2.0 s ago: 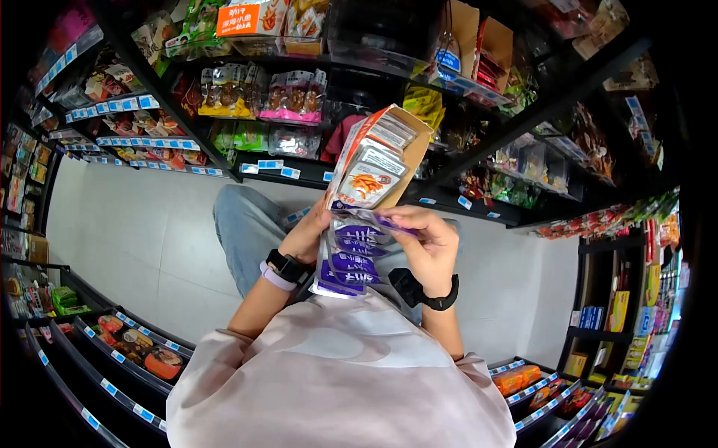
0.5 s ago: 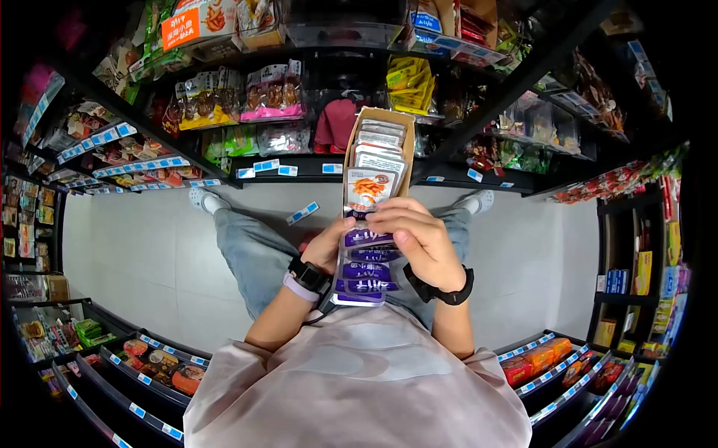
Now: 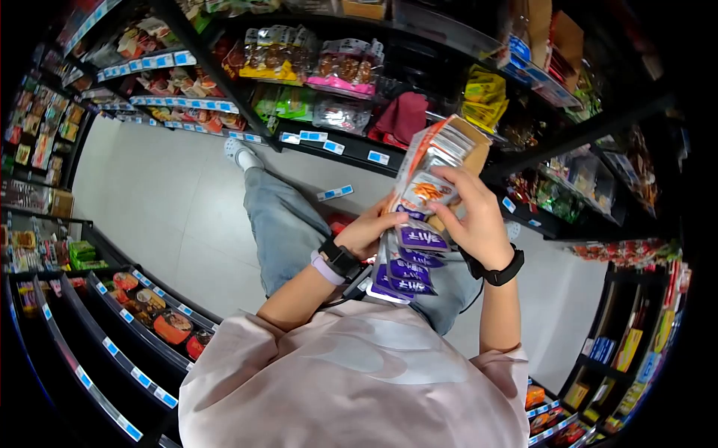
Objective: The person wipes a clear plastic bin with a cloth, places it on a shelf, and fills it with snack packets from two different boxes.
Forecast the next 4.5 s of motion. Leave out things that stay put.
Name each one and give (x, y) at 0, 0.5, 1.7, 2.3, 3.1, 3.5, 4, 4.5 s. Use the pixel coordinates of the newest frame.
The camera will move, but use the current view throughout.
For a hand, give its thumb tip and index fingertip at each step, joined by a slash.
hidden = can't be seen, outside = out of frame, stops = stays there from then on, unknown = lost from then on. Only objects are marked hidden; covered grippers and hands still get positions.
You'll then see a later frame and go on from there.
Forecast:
orange and white cardboard box of snack packets: (438, 177) (428, 170) (440, 176) (447, 180) (445, 183) (444, 182) (447, 187) (451, 186)
purple and white snack packet: (424, 195) (492, 167) (426, 228) (421, 242) (420, 243) (418, 243) (420, 247) (422, 251)
purple and white snack packet: hidden (422, 178) (431, 188) (438, 193) (492, 208) (515, 210) (527, 215) (433, 222)
right hand: (438, 199)/(441, 177) (511, 188)/(519, 177) (445, 221)/(445, 213) (444, 214)/(444, 185) (492, 227)/(495, 182) (563, 216)/(546, 171) (543, 217)/(546, 209) (453, 234)/(462, 229)

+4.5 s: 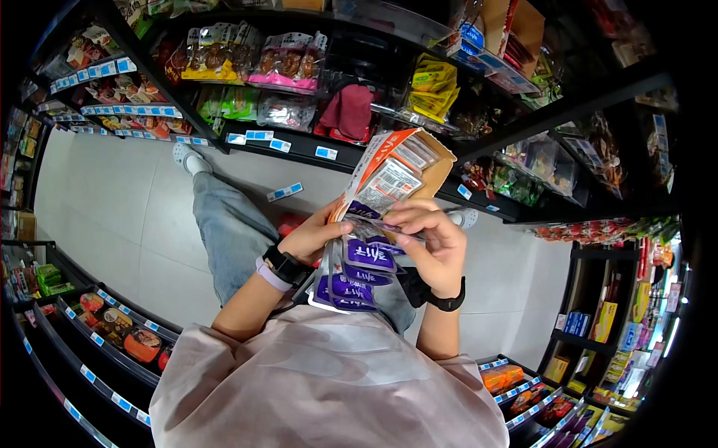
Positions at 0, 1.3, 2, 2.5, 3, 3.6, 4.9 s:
orange and white cardboard box of snack packets: (396, 183) (389, 174) (388, 173) (388, 172) (394, 179) (394, 181) (385, 168)
purple and white snack packet: (369, 253) (365, 249) (354, 251) (354, 250) (360, 255) (359, 256) hidden
purple and white snack packet: (376, 224) (372, 232) (371, 237) (371, 233) (376, 240) hidden hidden
purple and white snack packet: (384, 190) (366, 214) (428, 206) (441, 194) (388, 217) (373, 236) (370, 238)
orange and white snack packet: hidden (379, 178) (373, 180) (375, 180) (382, 184) (382, 185) (377, 204)
left hand: (352, 221)/(361, 201) (347, 210)/(355, 191) (339, 211)/(360, 193) (340, 210)/(358, 194) (345, 215)/(359, 197) (345, 215)/(358, 195) (335, 215)/(350, 184)
right hand: (399, 236)/(407, 229) (387, 226)/(383, 215) (484, 227)/(470, 217) (427, 233)/(476, 175) (405, 224)/(419, 207) (407, 245)/(404, 238) (418, 222)/(416, 220)

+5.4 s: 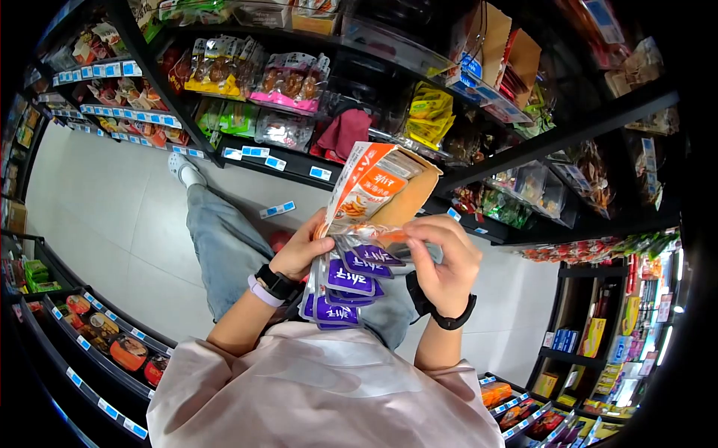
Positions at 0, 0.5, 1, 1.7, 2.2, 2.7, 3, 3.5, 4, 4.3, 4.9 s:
orange and white cardboard box of snack packets: (380, 194) (381, 199) (382, 200) (384, 201) (387, 201) (390, 207) (388, 200) (388, 209) (379, 202) (380, 194) (318, 158)
orange and white snack packet: (376, 233) (368, 226) (367, 228) (367, 237) (372, 237) (392, 231) (402, 223) (380, 219) (368, 217) (366, 218) (317, 122)
right hand: (412, 242)/(414, 236) (399, 222)/(403, 212) (395, 226)/(398, 222) (393, 247)/(392, 238) (412, 244)/(400, 228) (425, 251)/(432, 227) (445, 237)/(438, 225) (411, 217)/(406, 194) (391, 214)/(390, 192) (389, 217)/(385, 203) (365, 103)/(359, 94)

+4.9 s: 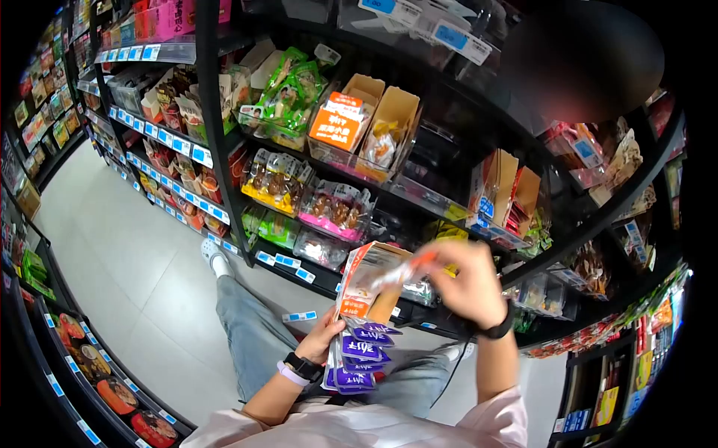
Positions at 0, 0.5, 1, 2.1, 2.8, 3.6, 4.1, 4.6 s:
orange and white cardboard box of snack packets: (371, 286) (325, 226) (322, 185) (431, 312) (429, 315) stops
orange and white snack packet: (398, 272) (360, 85) (347, 104) hidden hidden hidden hidden hidden
bunch of orange and white snack packets: (359, 293) (317, 233) (315, 190) (426, 327) (425, 330) (420, 333) (417, 331) (425, 322)
left hand: (345, 320)/(354, 304) (300, 272)/(318, 262) (298, 228)/(314, 220) (399, 342)/(402, 325) unknown
right hand: (428, 263)/(425, 257) (380, 71)/(381, 56) (353, 98)/(357, 83) (444, 332)/(464, 291) (435, 355)/(436, 347) (434, 339)/(438, 332) (430, 335)/(433, 331) (441, 334)/(441, 326)

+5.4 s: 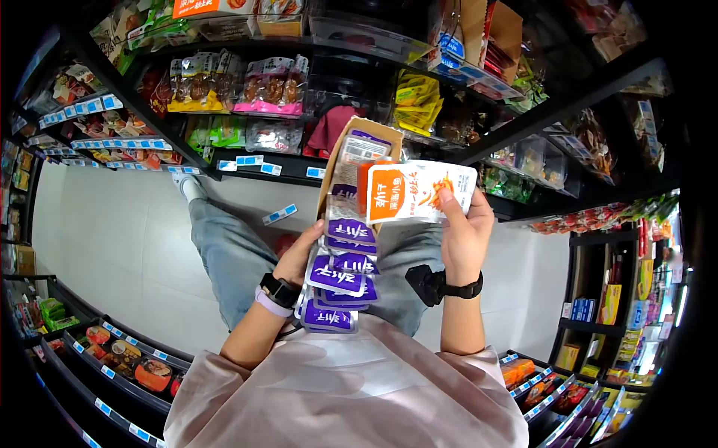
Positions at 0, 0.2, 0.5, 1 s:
orange and white cardboard box of snack packets: (359, 176) (348, 171) (331, 167) (334, 164)
left hand: (323, 217)/(346, 221) (311, 216)/(331, 216) (296, 214)/(316, 208) (295, 220)/(322, 216)
right hand: (447, 188)/(446, 176) (449, 186)/(441, 176) (454, 183)/(445, 177) (430, 198)/(428, 193)

